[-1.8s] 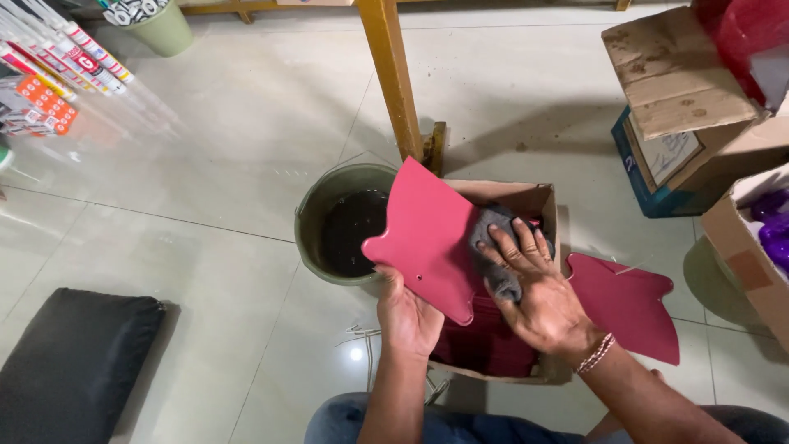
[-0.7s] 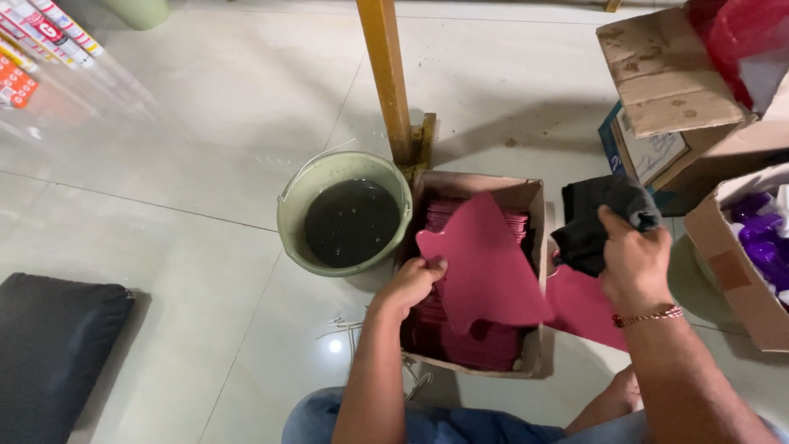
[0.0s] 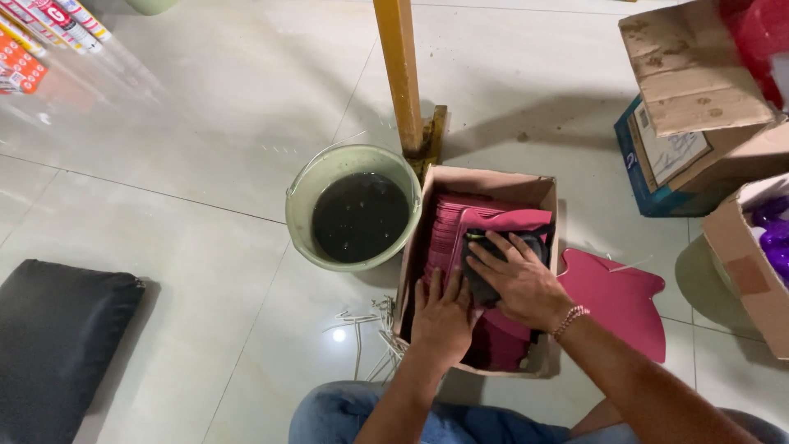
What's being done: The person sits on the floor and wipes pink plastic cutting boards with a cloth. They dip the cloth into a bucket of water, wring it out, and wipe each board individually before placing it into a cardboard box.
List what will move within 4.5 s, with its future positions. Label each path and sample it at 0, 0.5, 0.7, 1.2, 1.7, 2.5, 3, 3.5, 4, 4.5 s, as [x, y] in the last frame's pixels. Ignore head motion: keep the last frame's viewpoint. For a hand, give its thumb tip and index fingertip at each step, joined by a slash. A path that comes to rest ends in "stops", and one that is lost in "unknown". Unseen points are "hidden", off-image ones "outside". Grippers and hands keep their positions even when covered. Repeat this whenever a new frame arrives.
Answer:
pink plastic cutting board: [496, 253] [504, 264] [512, 247] [506, 246] [509, 258] [500, 267] [500, 263] [496, 261] [503, 253] [495, 267]
dark gray cloth: [493, 259] [482, 238] [481, 244] [484, 261] [480, 239] [510, 237] [524, 215] [517, 249] [527, 338] [584, 246]
left hand: [482, 305]/[467, 277] [490, 318]/[472, 280] [490, 316]/[473, 284] [497, 326]/[476, 291] [498, 327]/[473, 280] [498, 325]/[474, 280] [497, 326]/[475, 282] [496, 331]/[474, 281] [463, 310]/[474, 276] [488, 299]/[449, 285]
right hand: [490, 298]/[466, 258] [479, 265]/[456, 231] [483, 278]/[452, 241] [479, 306]/[457, 260] [469, 276]/[455, 237] [526, 261]/[489, 231] [531, 246]/[518, 203] [523, 298]/[498, 244] [528, 338]/[526, 313] [585, 274]/[602, 228]

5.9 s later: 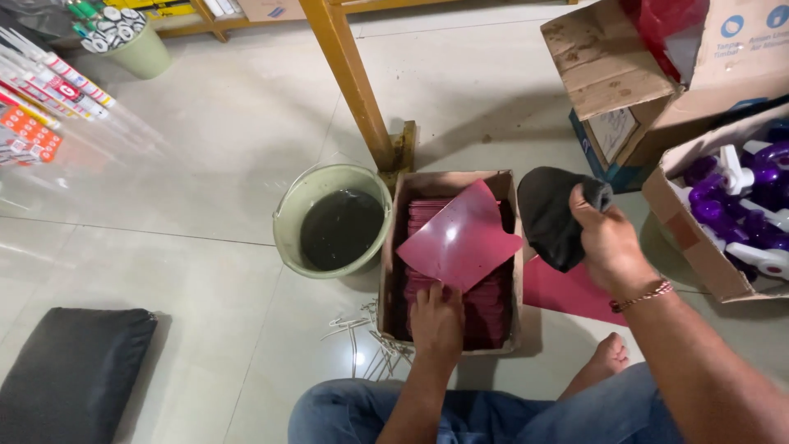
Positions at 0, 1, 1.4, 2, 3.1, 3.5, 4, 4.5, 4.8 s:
pink plastic cutting board: [460, 239] [468, 208] [468, 208] [468, 208] [468, 208] [468, 208] [460, 223] stops
dark gray cloth: [557, 215] [497, 229] [477, 251] [477, 248] [466, 271] [489, 255] [463, 178] [468, 186] [457, 204]
left hand: [457, 305]/[456, 290] [462, 325]/[456, 294] [410, 280]/[442, 300] [382, 273]/[415, 250] [461, 278]/[461, 273] [450, 277]/[444, 268] [489, 287]/[462, 254] stops
right hand: [571, 195]/[571, 210] [512, 278]/[478, 244] [489, 295]/[459, 263] [479, 244]/[479, 260] [470, 246]/[484, 259] [471, 251]/[478, 236] [459, 200]/[461, 161] [472, 210]/[460, 175] [473, 212]/[446, 197]

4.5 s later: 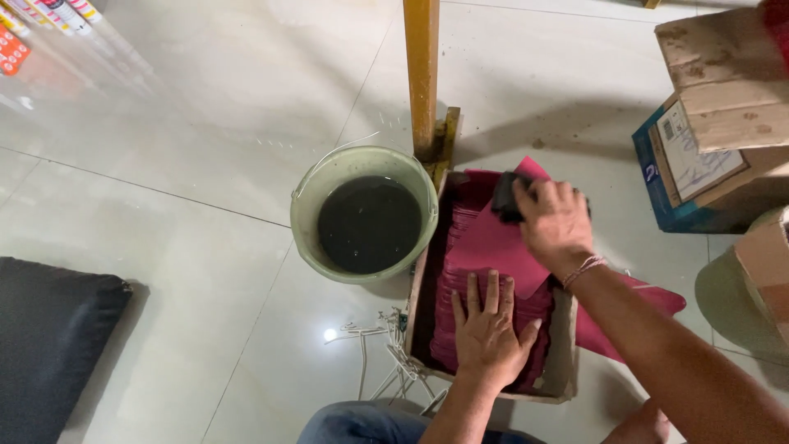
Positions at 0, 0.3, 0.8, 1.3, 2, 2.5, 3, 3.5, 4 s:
pink plastic cutting board: [505, 237] [510, 236] [506, 236] [504, 238] [508, 231] [514, 229] [537, 234] [493, 254] [498, 270]
dark gray cloth: [524, 199] [507, 217] [531, 197] [522, 205] [551, 215] [581, 209] [609, 220] [644, 194] [482, 282]
left hand: [539, 321]/[508, 277] [538, 323]/[509, 277] [537, 323]/[509, 276] [537, 325]/[509, 278] [537, 325]/[509, 277] [538, 324]/[509, 278] [528, 286]/[520, 254] [438, 280]/[446, 286] [463, 322]/[470, 336]
right hand: [523, 227]/[516, 184] [526, 231]/[495, 206] [534, 216]/[506, 176] [538, 231]/[486, 191] [566, 237]/[518, 208] [605, 240]/[580, 195] [613, 231]/[589, 202] [650, 220]/[648, 156] [485, 296]/[450, 288]

